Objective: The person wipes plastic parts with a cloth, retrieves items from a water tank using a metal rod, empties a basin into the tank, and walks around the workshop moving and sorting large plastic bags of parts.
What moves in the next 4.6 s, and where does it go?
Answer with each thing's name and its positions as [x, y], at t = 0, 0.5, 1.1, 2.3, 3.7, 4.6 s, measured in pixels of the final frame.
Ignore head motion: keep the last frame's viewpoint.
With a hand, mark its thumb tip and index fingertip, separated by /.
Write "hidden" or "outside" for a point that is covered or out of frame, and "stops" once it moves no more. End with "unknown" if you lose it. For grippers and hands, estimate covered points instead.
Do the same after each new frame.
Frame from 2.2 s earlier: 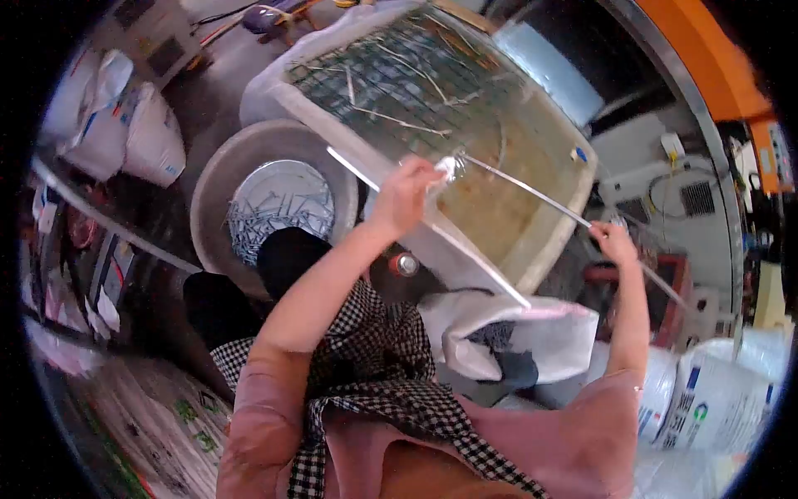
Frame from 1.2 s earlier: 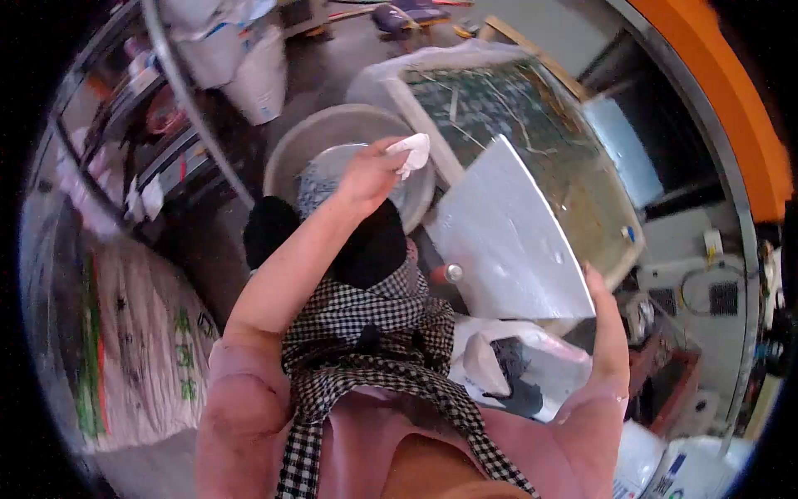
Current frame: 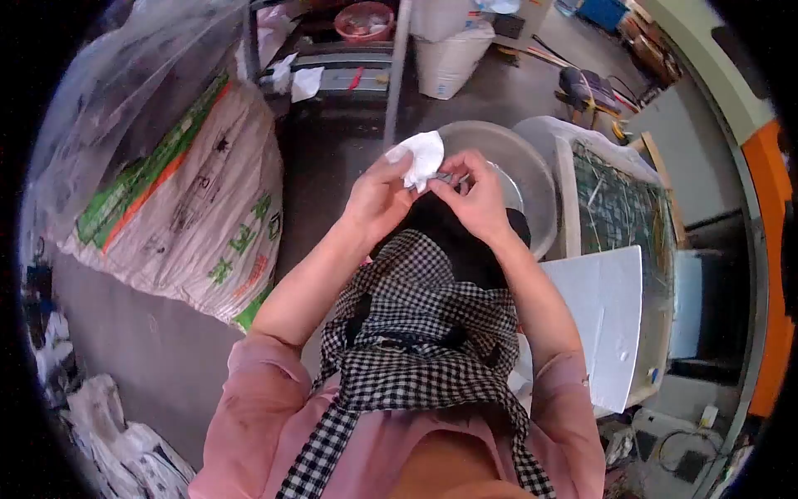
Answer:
white wiping cloth: [420, 157] [372, 165] [354, 168] [310, 74] [310, 75] [308, 83]
left hand: [406, 152]/[418, 142] [366, 185]/[351, 154] [318, 151]/[321, 158] [321, 71]/[320, 73] [322, 83]/[310, 84] [313, 96]/[305, 93]
right hand: [437, 185]/[449, 172] [392, 167]/[398, 164] [392, 173]/[398, 166] [469, 139]/[475, 136] [456, 143]/[458, 142] [459, 154]/[462, 149]

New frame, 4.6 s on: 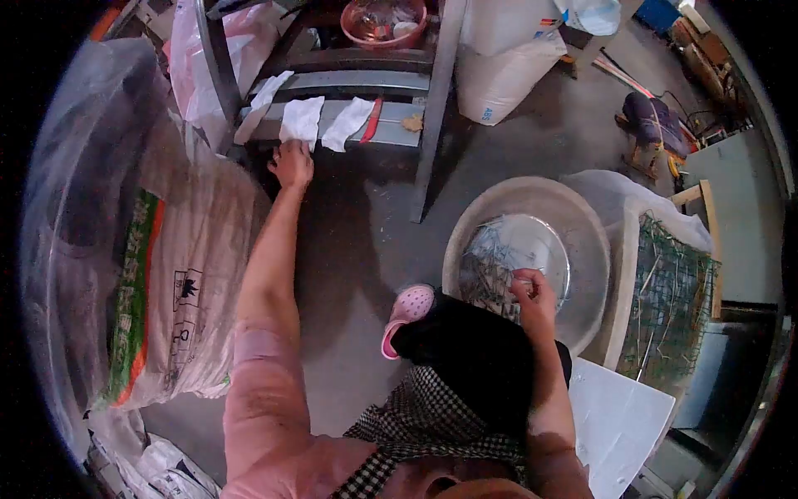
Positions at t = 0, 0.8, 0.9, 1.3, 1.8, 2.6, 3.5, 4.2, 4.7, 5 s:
large bunch of gray plastic sprues: [491, 264] [491, 264] [491, 264] [491, 264] [495, 290] [487, 299] [528, 286] [624, 303] outside outside
left hand: [308, 148]/[297, 142] [509, 354]/[520, 325] [524, 357]/[535, 330] [515, 272]/[509, 253] [527, 264]/[523, 242] [506, 278]/[488, 254] [553, 289]/[539, 283] [640, 329]/[631, 315] outside outside
right hand: [516, 285]/[519, 274] [636, 327]/[639, 319] [641, 327]/[643, 318] [563, 313]/[568, 308] [540, 290]/[549, 283] [527, 305]/[542, 311] [554, 302]/[547, 298] [634, 343]/[629, 337] outside outside

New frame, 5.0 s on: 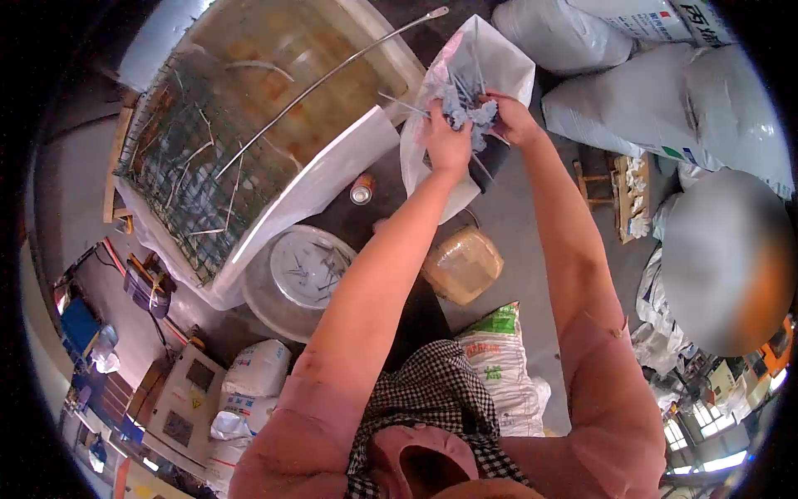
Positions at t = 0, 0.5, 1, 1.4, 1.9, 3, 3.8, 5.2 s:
small bunch of gray plastic sprues: [314, 271] [314, 271] [314, 271] [314, 271] [323, 264] [343, 279] [328, 275] [341, 275]
left hand: [468, 122]/[441, 100] [423, 137]/[416, 117] [401, 243]/[392, 230] [319, 301]/[309, 300] [293, 257]/[282, 267] [346, 294]/[332, 285] [316, 275]/[322, 277] [330, 282]/[338, 284]
right hand: [483, 99]/[474, 92] [485, 146]/[488, 144] [446, 137]/[441, 121] [324, 279]/[318, 272] [317, 259]/[318, 240] [345, 290]/[343, 272] [323, 284]/[325, 271] [348, 280]/[345, 268]

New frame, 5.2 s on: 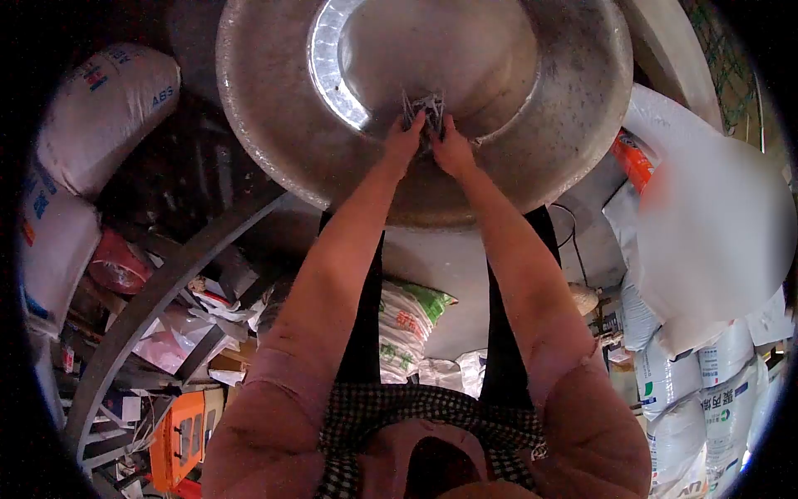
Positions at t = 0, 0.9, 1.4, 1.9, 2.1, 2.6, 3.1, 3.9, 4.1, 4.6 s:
large round metal basin: [424, 62] [424, 62] [424, 62] [424, 62] [424, 62] [394, 104] [266, 381] hidden hidden hidden
small bunch of gray plastic sprues: [424, 115] [701, 365] [720, 347] hidden hidden hidden hidden hidden hidden hidden
left hand: [425, 114]/[403, 116] [699, 374]/[687, 334] [714, 357]/[718, 339] [463, 282]/[439, 262] [349, 236]/[329, 240] [267, 225]/[259, 216] [165, 473]/[152, 460] unknown
right hand: [434, 139]/[445, 118] [667, 388]/[675, 362] [709, 343]/[705, 334] [691, 382]/[699, 373] [600, 236]/[624, 222] [549, 198]/[587, 191] [546, 372]/[572, 343] unknown

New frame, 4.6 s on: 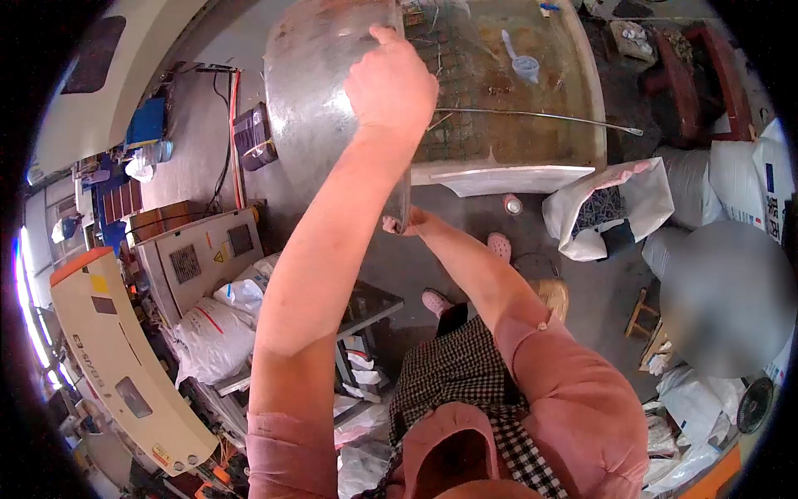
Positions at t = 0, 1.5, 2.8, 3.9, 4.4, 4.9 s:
large round metal basin: [330, 100] [341, 160] [397, 263] [406, 238] stops
left hand: [409, 72]/[374, 39] [346, 171]/[329, 150] [367, 313]/[366, 310] [393, 318]/[395, 314] [401, 319]/[398, 318] [440, 344]/[438, 344]
right hand: [383, 209]/[377, 212] [406, 237]/[404, 237] [445, 262]/[459, 247] [483, 277]/[489, 265] [595, 144]/[596, 135] [576, 127]/[575, 121]

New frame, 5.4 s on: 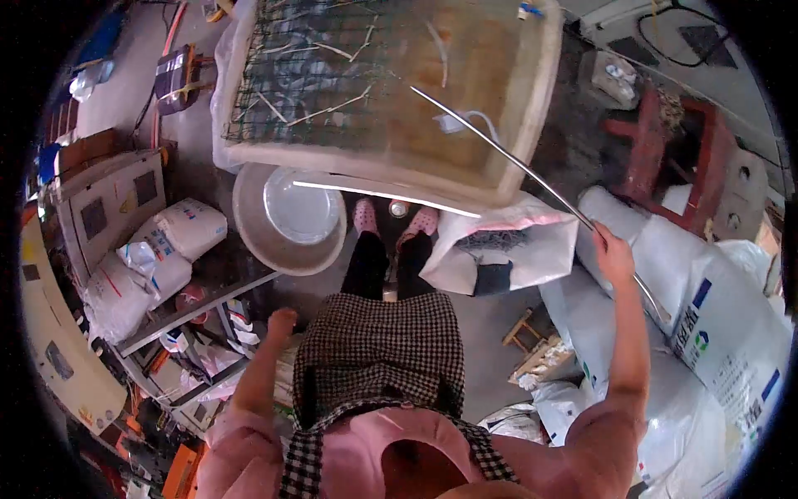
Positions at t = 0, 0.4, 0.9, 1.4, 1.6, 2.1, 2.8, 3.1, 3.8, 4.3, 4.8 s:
long metal rod: [549, 187] [567, 229] [554, 218] [521, 183] [511, 173] [484, 138] [455, 105] [435, 93] [513, 119] [459, 112] [453, 115]
gray plastic part with curved stem: [456, 122] [459, 124] [445, 114] [436, 93] [434, 79] [427, 46] hidden hidden hidden hidden hidden
left hand: [295, 316]/[295, 317] [299, 303]/[299, 304] [299, 309]/[298, 308] [309, 301]/[308, 301] [307, 300]/[307, 299] [316, 289]/[317, 289] [314, 285]/[316, 286] [316, 295]/[319, 297] [312, 296]/[314, 295] stops
right hand: [595, 234]/[595, 219] [607, 276]/[608, 267] [587, 244]/[587, 239] [550, 210]/[551, 202] [540, 207]/[542, 199] [497, 156]/[499, 149] [463, 118]/[467, 116] [438, 101]/[441, 97] [559, 148]/[563, 142] [514, 148]/[519, 145] [509, 158]/[506, 141]

